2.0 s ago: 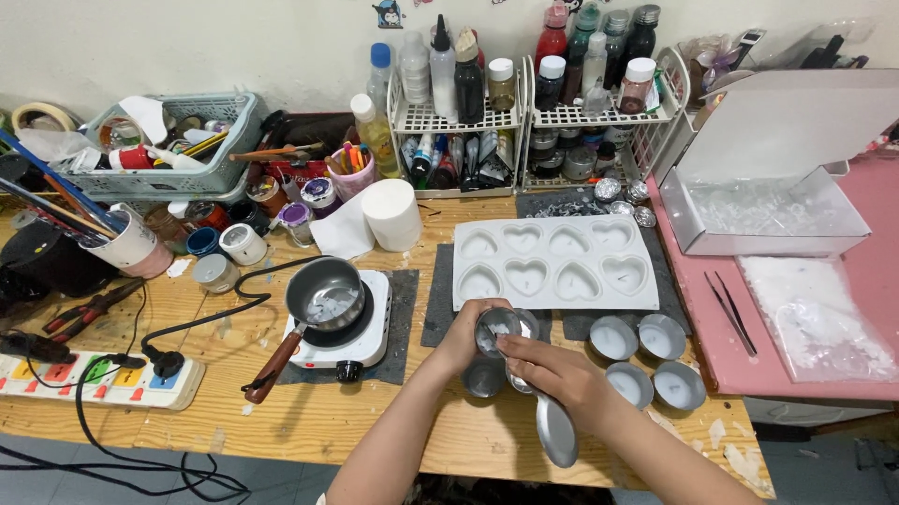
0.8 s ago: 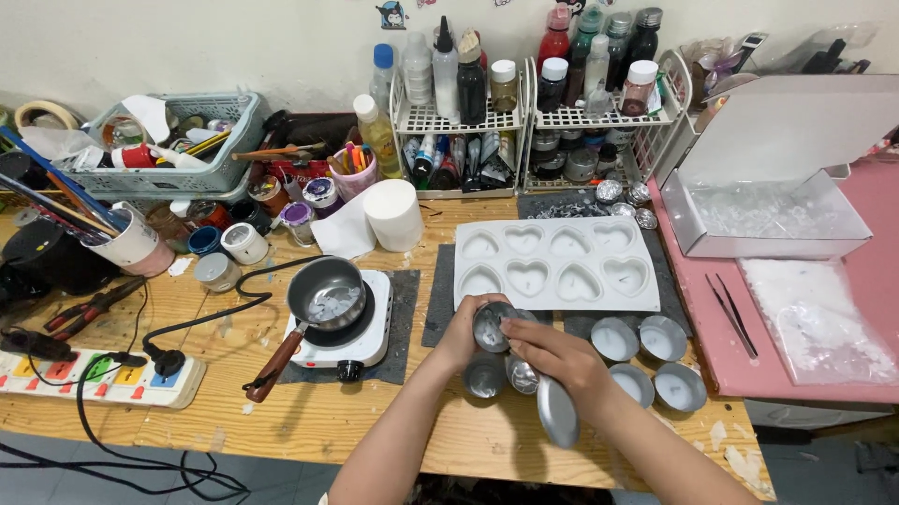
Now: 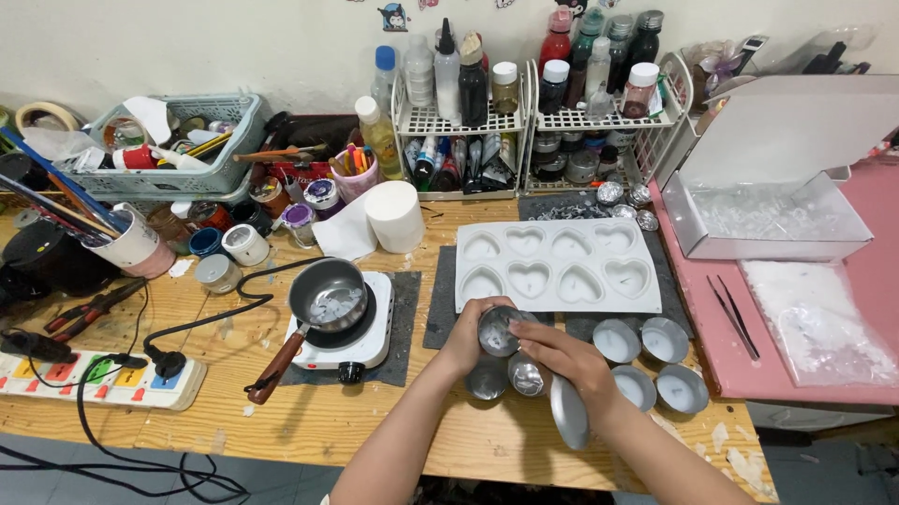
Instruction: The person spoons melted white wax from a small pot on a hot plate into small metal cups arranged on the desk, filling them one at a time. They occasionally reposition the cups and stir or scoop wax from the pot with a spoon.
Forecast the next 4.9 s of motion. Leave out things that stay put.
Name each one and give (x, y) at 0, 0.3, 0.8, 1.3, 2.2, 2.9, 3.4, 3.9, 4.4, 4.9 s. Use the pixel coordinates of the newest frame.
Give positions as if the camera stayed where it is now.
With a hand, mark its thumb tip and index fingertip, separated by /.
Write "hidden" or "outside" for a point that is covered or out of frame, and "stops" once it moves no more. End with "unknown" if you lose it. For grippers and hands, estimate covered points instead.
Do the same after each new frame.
small metal cup: (500, 330) (499, 326) (497, 325) (499, 328) (497, 330) (502, 316) (321, 288) (312, 272) (303, 269) (301, 269)
metal spoon: (551, 376) (539, 392) (543, 377) (551, 371) (550, 382) (579, 327) (390, 267) (363, 264) (372, 255) (359, 266)
left hand: (483, 299)/(514, 314) (480, 299)/(512, 317) (481, 294)/(512, 310) (484, 299)/(514, 319) (483, 299)/(512, 316) (479, 289)/(508, 308) (310, 269)/(308, 269) (317, 268)/(307, 254) (282, 252)/(308, 249) (290, 258)/(304, 246)
right hand: (529, 368)/(522, 348) (518, 378)/(507, 358) (524, 365)/(511, 347) (528, 355)/(520, 336) (527, 377)/(510, 356) (552, 322)/(542, 312) (378, 268)/(370, 265) (356, 263)/(351, 260) (361, 256)/(356, 255) (351, 267)/(345, 266)

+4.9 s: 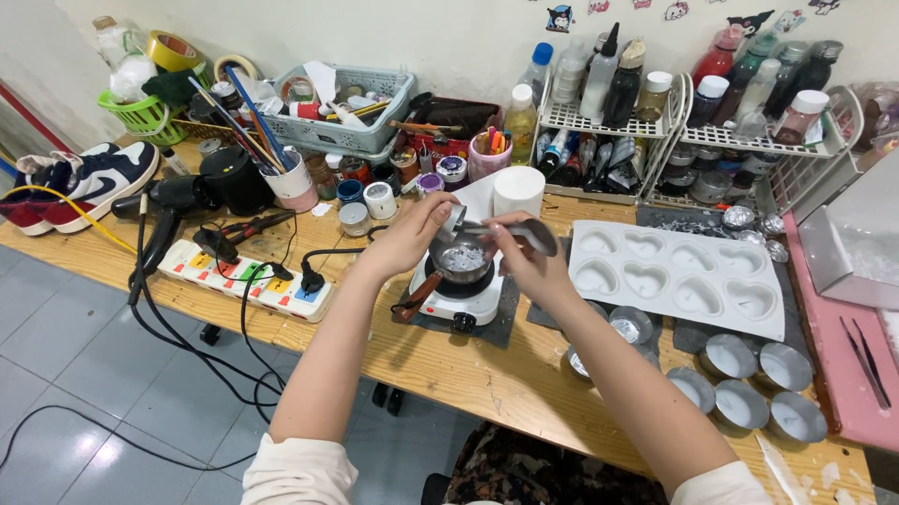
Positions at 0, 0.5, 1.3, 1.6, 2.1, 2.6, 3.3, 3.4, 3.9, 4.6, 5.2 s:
small metal cup: (451, 222) (450, 225) (447, 226) (447, 228) (470, 232) (471, 228) (511, 234) (559, 264) (623, 290) (629, 298) (627, 297)
metal spoon: (506, 227) (510, 234) (507, 245) (505, 248) (539, 248) (548, 244) (624, 241) (686, 253) (780, 306) (703, 322) (715, 330)
left hand: (449, 209)/(454, 204) (457, 217)/(456, 207) (436, 196)/(454, 209) (439, 202)/(448, 212) (476, 230)/(469, 218) (481, 236)/(464, 206) (505, 219)/(514, 211) (534, 234)/(569, 240) (604, 263)/(637, 277) stops
right hand: (499, 227)/(492, 225) (507, 234)/(503, 235) (496, 249)/(492, 238) (497, 251)/(493, 241) (535, 247)/(526, 244) (546, 240)/(536, 240) (612, 238)/(604, 236) (673, 247)/(661, 241) (775, 297)/(762, 286) (687, 319)/(679, 296) (692, 323)/(682, 312)

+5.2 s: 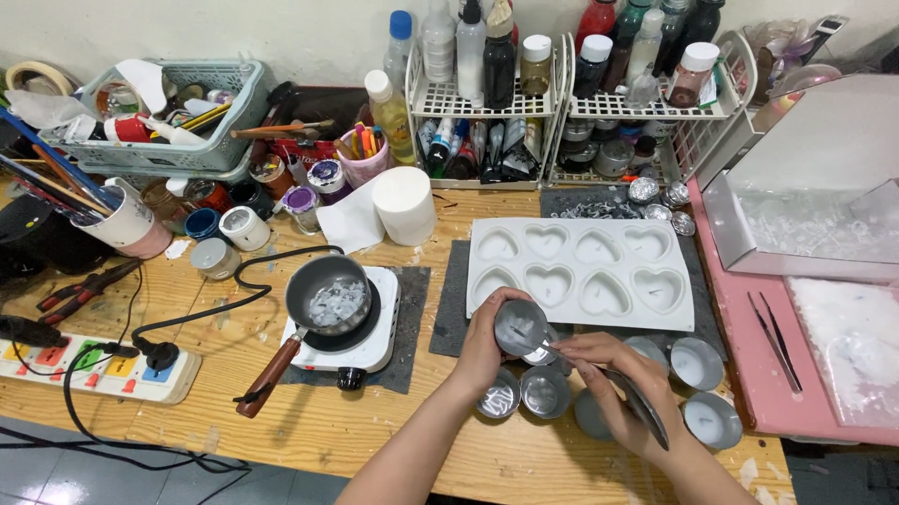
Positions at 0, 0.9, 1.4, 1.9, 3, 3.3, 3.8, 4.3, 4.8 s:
metal spoon: (607, 372) (649, 334) (591, 358) (590, 356) (599, 357) (598, 349) (589, 380) (586, 366) (577, 374)
left hand: (493, 291)/(527, 305) (494, 291)/(528, 303) (494, 298)/(525, 295) (500, 310)/(515, 290) (504, 308)/(524, 316) (509, 311)/(526, 321) (489, 308)/(516, 316) (503, 304)/(509, 284) (489, 299)/(512, 298)
right hand: (583, 365)/(572, 353) (679, 314)/(639, 320) (581, 352)/(573, 334) (574, 350)/(568, 334) (577, 350)/(574, 344) (578, 346)/(572, 341) (566, 367)/(566, 357) (571, 354)/(573, 343) (558, 358)/(563, 354)

